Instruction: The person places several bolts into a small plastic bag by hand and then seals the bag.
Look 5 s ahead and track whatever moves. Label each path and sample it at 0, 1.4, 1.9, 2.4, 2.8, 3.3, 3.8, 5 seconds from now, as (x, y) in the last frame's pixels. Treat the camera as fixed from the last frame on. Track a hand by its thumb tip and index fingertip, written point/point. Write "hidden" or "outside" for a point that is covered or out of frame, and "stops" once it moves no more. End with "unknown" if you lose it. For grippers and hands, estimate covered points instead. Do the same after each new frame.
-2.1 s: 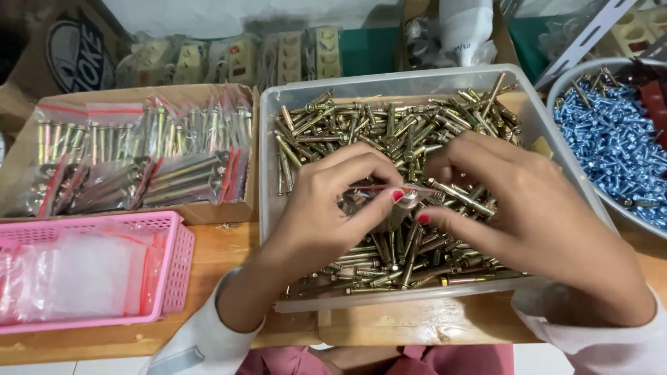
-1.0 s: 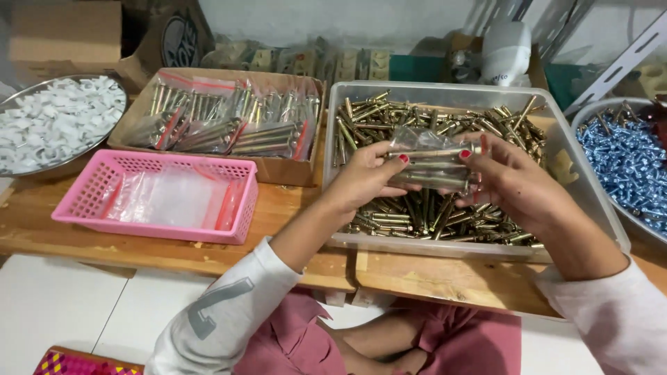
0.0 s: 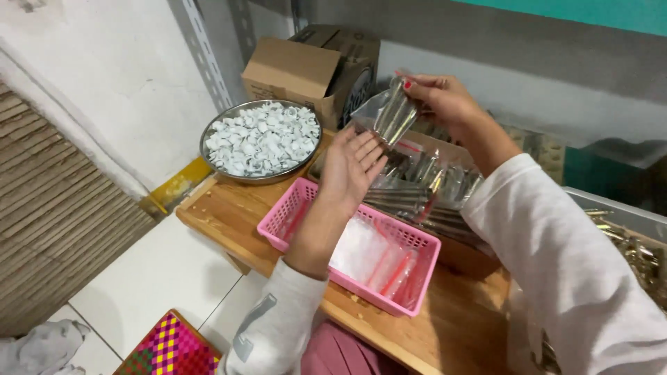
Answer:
filled zip bag of bolts: (390, 112) (431, 166) (419, 165) stops
clear zip bag with red seal: (367, 253) (367, 253) (367, 253) (367, 253) (396, 255) outside outside outside
left hand: (351, 127)/(372, 132) outside/(591, 371) unknown
right hand: (400, 87)/(397, 81) (444, 139)/(458, 133) (446, 151)/(429, 151) (396, 278)/(389, 275) (427, 248)/(424, 250) outside outside outside

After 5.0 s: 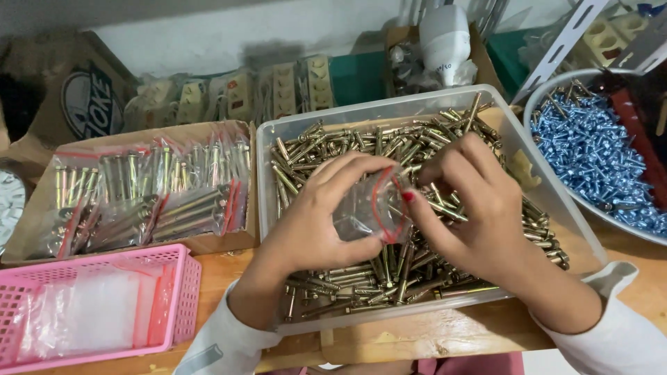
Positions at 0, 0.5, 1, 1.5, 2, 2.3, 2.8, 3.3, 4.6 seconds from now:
clear zip bag with red seal: (370, 208) (363, 232) (342, 180) (349, 199) (343, 204) (342, 200) (338, 200) (337, 202) (344, 247)
long brass-colored bolt: hidden hidden hidden hidden hidden (394, 211) (422, 169) (441, 182) (349, 252)
left hand: (382, 239)/(394, 165) (383, 272)/(391, 209) (366, 194)/(360, 147) (373, 213)/(378, 172) (363, 209)/(375, 165) (357, 206)/(370, 161) (356, 203)/(370, 164) (352, 205)/(372, 169) (356, 235)/(398, 234)
right hand: (412, 183)/(423, 184) (390, 299)/(381, 272) (436, 187)/(398, 156) (411, 237)/(378, 199) (424, 230)/(370, 209) (396, 225)/(391, 215) (442, 162)/(437, 146) (447, 161)/(445, 114) (424, 267)/(361, 251)

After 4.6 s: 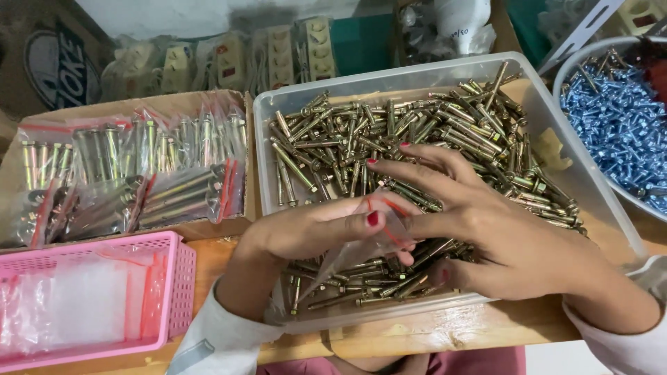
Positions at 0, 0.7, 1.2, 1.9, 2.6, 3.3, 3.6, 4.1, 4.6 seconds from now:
clear zip bag with red seal: (363, 240) (365, 227) (359, 228) (369, 231) (367, 237) (323, 166) (327, 180) (335, 184) (334, 187)
long brass-colored bolt: (367, 244) (360, 241) (351, 243) (362, 246) hidden hidden hidden hidden hidden
long brass-colored bolt: hidden hidden (461, 187) (426, 204) (377, 242) (341, 183) (347, 191) (356, 193) (355, 192)
long brass-colored bolt: hidden hidden hidden hidden hidden hidden (449, 212) (471, 215) (479, 159)
left hand: (379, 227)/(420, 222) (374, 222)/(417, 204) (381, 223)/(418, 207) (383, 225)/(417, 221) (389, 221)/(424, 216) (279, 114)/(340, 108) (306, 122)/(352, 121) (342, 164)/(372, 130) (341, 162)/(370, 131)
right hand: (453, 262)/(379, 242) (470, 205)/(438, 196) (505, 147)/(539, 143) (445, 188)/(476, 191) (413, 259)/(401, 227) (457, 249)/(435, 247) (464, 211)/(458, 209) (511, 212)/(454, 203) (501, 160)/(487, 150)

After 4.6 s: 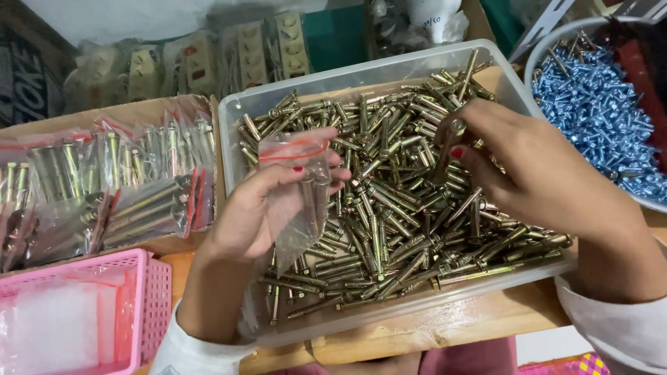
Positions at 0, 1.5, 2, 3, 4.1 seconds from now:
clear zip bag with red seal: (298, 195) (316, 222) (324, 241) (330, 247) (346, 209)
long brass-colored bolt: (445, 156) (459, 166) (383, 194) (350, 234) (362, 224)
left hand: (302, 168)/(333, 134) (331, 212)/(378, 177) (343, 240)/(385, 186) (344, 239)/(382, 194) (356, 219)/(380, 195)
right hand: (467, 156)/(452, 147) (476, 169)/(510, 128) (404, 188)/(431, 178) (371, 234)/(366, 224) (499, 216)/(502, 188)

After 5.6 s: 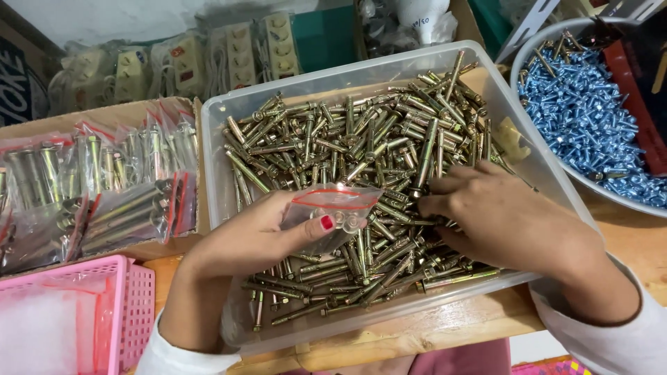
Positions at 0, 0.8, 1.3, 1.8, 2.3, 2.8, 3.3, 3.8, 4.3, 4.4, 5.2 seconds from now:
clear zip bag with red seal: (328, 217) (326, 213) (319, 213) (318, 212) (317, 212) (320, 219) (315, 223) (310, 222) (309, 220) (308, 220) (315, 217)
long brass-colored bolt: (390, 277) (390, 277) (390, 277) (391, 267) (372, 140) (303, 189) (302, 232) (292, 246) (290, 244) (289, 242) hidden
left hand: (335, 224)/(370, 209) (332, 209)/(368, 192) (322, 198)/(356, 183) (323, 197)/(357, 184) (316, 204)/(348, 192) (324, 210)/(353, 199) (324, 218)/(337, 213) (315, 203)/(354, 196) (311, 194)/(351, 197) (311, 195)/(350, 199) (313, 199)/(348, 183)
right hand: (433, 245)/(418, 217) (484, 222)/(386, 210) (446, 205)/(445, 200) (418, 251)/(404, 243) (416, 102)/(399, 103) (333, 156)/(319, 147) (325, 224)/(304, 193) (386, 133)/(365, 126) (387, 175)/(362, 174) (379, 179)/(365, 174) (370, 167)/(364, 117)

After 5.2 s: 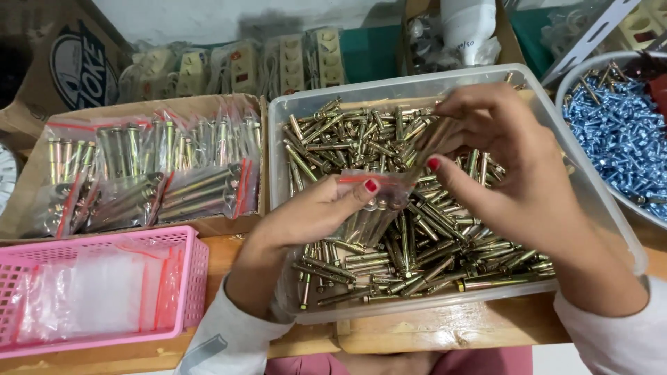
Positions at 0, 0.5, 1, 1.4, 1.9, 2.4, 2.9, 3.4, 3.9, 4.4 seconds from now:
clear zip bag with red seal: (372, 206) (378, 211) (376, 211) (374, 211) (372, 211) (369, 212) (364, 210) (363, 209) (374, 195) (378, 188)
long brass-colored bolt: (430, 148) (402, 147) (401, 161) (398, 168) (372, 174) (361, 193) hidden hidden hidden hidden
left hand: (377, 188)/(403, 180) (386, 203)/(416, 193) (387, 208)/(402, 206) (389, 210)/(410, 197) (387, 213)/(385, 223) (385, 214)/(366, 220) (382, 220)/(385, 213) (382, 221)/(390, 213) (376, 180)/(397, 174) (369, 175)/(406, 155)
right hand: (440, 160)/(444, 115) (410, 151)/(423, 113) (404, 165)/(418, 121) (400, 166)/(405, 136) (394, 168)/(371, 149) (377, 195)/(371, 187) (380, 220)/(353, 193) (378, 237)/(356, 192) (402, 182)/(398, 151) (415, 174)/(410, 161)

